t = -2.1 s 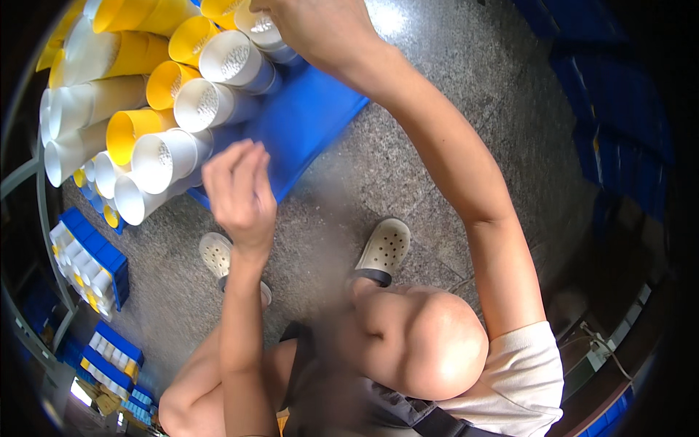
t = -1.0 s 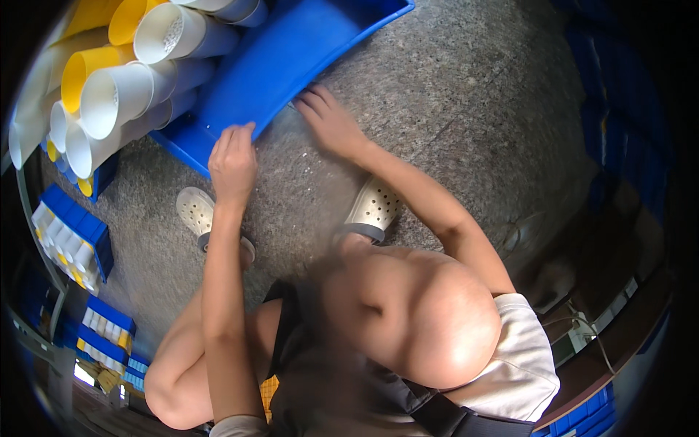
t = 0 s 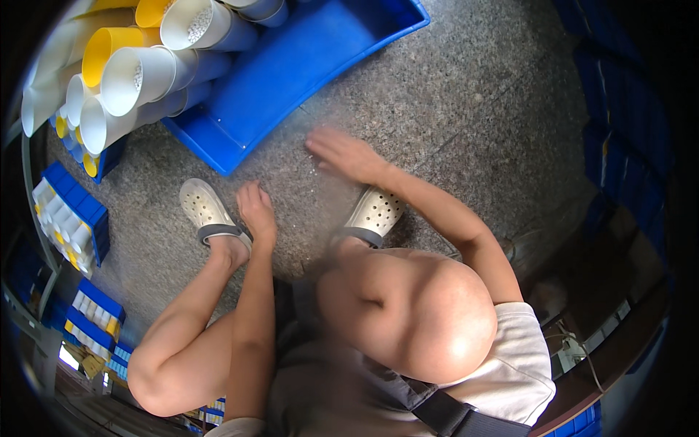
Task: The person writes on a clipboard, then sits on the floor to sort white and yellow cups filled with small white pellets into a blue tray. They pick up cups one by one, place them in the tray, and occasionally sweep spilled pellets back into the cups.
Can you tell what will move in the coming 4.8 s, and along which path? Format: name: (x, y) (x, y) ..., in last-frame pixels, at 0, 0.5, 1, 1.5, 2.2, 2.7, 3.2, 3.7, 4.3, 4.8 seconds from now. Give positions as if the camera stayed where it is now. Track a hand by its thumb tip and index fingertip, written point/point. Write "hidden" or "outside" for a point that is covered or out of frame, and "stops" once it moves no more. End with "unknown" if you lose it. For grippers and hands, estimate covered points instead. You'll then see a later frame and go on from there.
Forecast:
left hand: (260, 192)/(258, 182) (286, 195)/(288, 186) outside (307, 168)/(305, 157) (310, 158)/(313, 149) outside (261, 27)/(250, 18) (313, 181)/(306, 163) (307, 168)/(310, 163) outside
right hand: (322, 163)/(311, 141) (329, 167)/(313, 158) (320, 161)/(320, 158) outside (331, 161)/(329, 153) (337, 89)/(342, 80) (337, 11)/outside (340, 160)/(335, 151) (336, 118)/(329, 108) (326, 89)/(330, 85)

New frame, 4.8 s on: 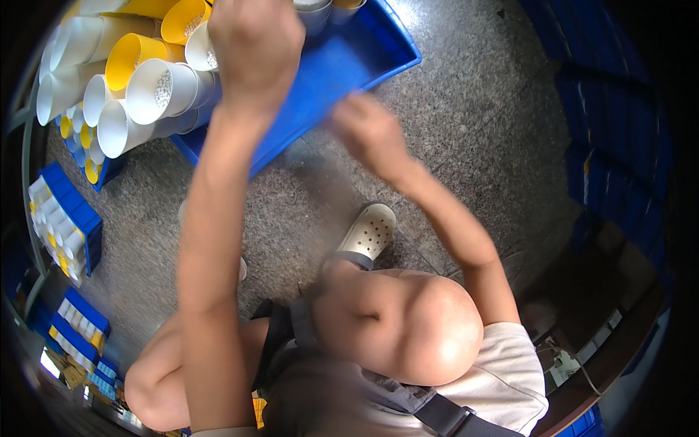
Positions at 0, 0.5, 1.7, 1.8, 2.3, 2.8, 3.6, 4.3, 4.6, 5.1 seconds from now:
bunch of white cups: hidden hidden hidden hidden hidden (74, 60) (74, 60) (78, 54) (82, 42) (90, 41)
left hand: outside outside (318, 184)/(316, 178) (326, 168)/(324, 164) outside (154, 340)/(155, 324) unknown
right hand: (328, 121)/(333, 118) (321, 197)/(322, 193) (341, 183)/(334, 175) (344, 170)/(338, 160) outside (300, 230)/(299, 216) unknown

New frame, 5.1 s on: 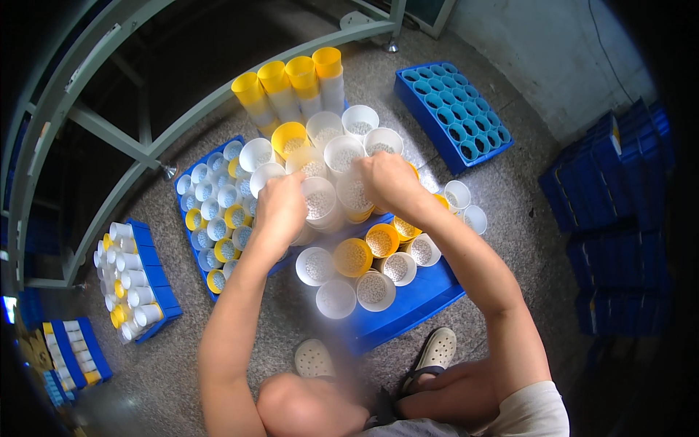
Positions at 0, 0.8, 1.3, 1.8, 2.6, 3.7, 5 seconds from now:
bunch of white cups: (297, 197) (275, 308) (415, 313) (408, 291) (413, 295) stops
bunch of white and yellow cups: (366, 167) (472, 209) (462, 269) (450, 266) (452, 276) hidden hidden
bunch of white and yellow cups: hidden hidden (296, 200) (296, 200) (301, 208) (359, 334) (372, 320)
bunch of white and yellow cups: hidden hidden (360, 174) (360, 174) (357, 177) (467, 268) (454, 277)
bunch of white and yellow cups: hidden hidden hidden hidden hidden (369, 195) (360, 181)
left hand: (301, 198)/(302, 179) (233, 334)/(245, 294) (412, 321)/(416, 309) (412, 296)/(411, 284) (308, 203)/(304, 190) (358, 350)/(360, 333) (309, 197)/(300, 181)
right hand: (370, 179)/(364, 174) (498, 217)/(479, 201) (468, 279)/(463, 269) (449, 273)/(444, 269) (363, 178)/(348, 167) (476, 277)/(466, 268) (363, 181)/(355, 170)

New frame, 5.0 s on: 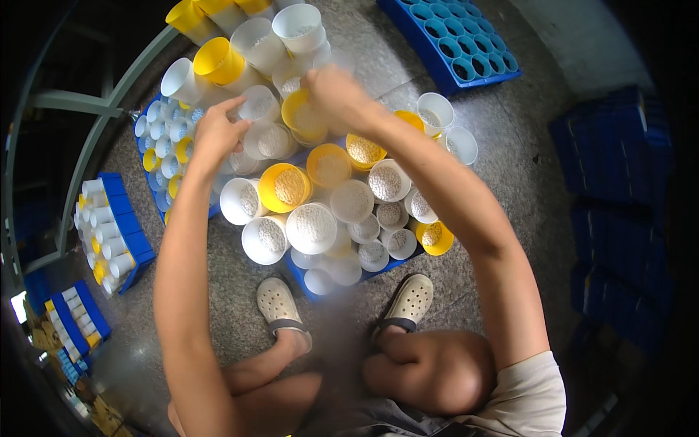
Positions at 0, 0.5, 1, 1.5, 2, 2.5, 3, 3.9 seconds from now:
bunch of white cups: (251, 129) (236, 131) (285, 333) (382, 238) (361, 230) (361, 230) (361, 230) hidden
bunch of white and yellow cups: (309, 96) (492, 213) (448, 212) (448, 211) (451, 219) stops
bunch of white and yellow cups: hidden hidden (260, 138) (260, 138) (260, 138) (259, 133) (234, 138) (258, 355)
bunch of white and yellow cups: hidden (319, 108) (319, 108) (319, 108) (319, 108) (316, 107) (366, 123) (385, 250)
left hand: (252, 119)/(245, 102) (221, 138)/(221, 119) (251, 361)/(251, 342) (381, 253)/(375, 231) (219, 147)/(220, 135) (266, 142)/(267, 128) (231, 147)/(231, 130) (249, 376)/(244, 357)
right hand: (313, 95)/(305, 84) (508, 222)/(491, 207) (463, 225)/(450, 214) (460, 225)/(448, 210) (333, 113)/(318, 89) (322, 108)/(318, 108) (397, 123)/(377, 108) (402, 259)/(392, 250)

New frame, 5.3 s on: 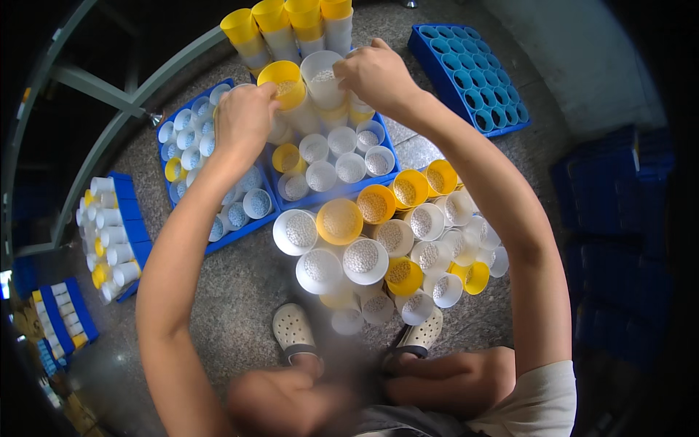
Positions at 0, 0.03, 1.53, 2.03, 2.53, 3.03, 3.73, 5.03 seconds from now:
pair of white cups: hidden hidden (276, 102) (253, 53) (283, 82) (279, 83) (279, 83) hidden
pair of white cups: hidden hidden (345, 85) (357, 32) (333, 70) (332, 65) (332, 65) hidden
bunch of white and yellow cups: (304, 167) (304, 167) (304, 167) (304, 167) (304, 167) (304, 163) (252, 149) (341, 315)
bunch of white cups: (360, 151) (360, 151) (360, 151) (360, 151) (360, 151) (358, 152) (389, 124) (499, 256)
left hand: (275, 103)/(272, 88) (275, 102)/(272, 91) (278, 123)/(279, 101) (238, 67)/(250, 57) (276, 83)/(279, 72) (308, 176)/(308, 159) (240, 161)/(240, 141) (336, 337)/(340, 323)
right hand: (344, 78)/(343, 76) (344, 78)/(347, 80) (361, 111)/(348, 87) (373, 32)/(367, 25) (342, 62)/(337, 59) (365, 158)/(351, 141) (401, 132)/(385, 113) (509, 274)/(501, 254)

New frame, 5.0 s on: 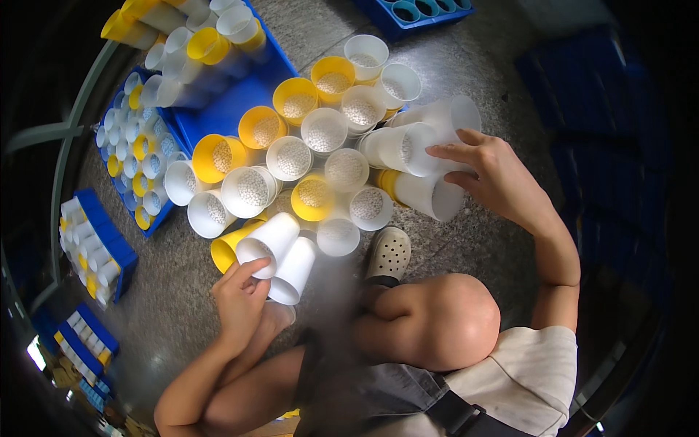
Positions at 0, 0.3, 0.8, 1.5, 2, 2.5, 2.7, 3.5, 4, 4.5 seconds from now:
bunch of white and yellow cups: (264, 256) (271, 235) (278, 244) stops
bunch of white and yellow cups: (216, 186) (216, 186) (216, 186) (216, 186) (216, 186) (216, 186) (216, 186) (228, 170) (379, 71) (384, 71)
left hand: (264, 281)/(264, 265) (284, 252)/(279, 230) (262, 262)/(264, 238) (195, 195)/(198, 166) (184, 196)/(179, 170) (198, 206)/(196, 193) (198, 206)/(197, 192) (159, 166)/(159, 160) (192, 178)/(186, 157) (204, 212)/(208, 211)
right hand: (454, 179)/(434, 152) (436, 177)/(417, 149) (383, 211)/(364, 183) (325, 274)/(311, 266) outside outside outside (234, 188)/(219, 177) (389, 70)/(374, 55) (454, 115)/(452, 116)

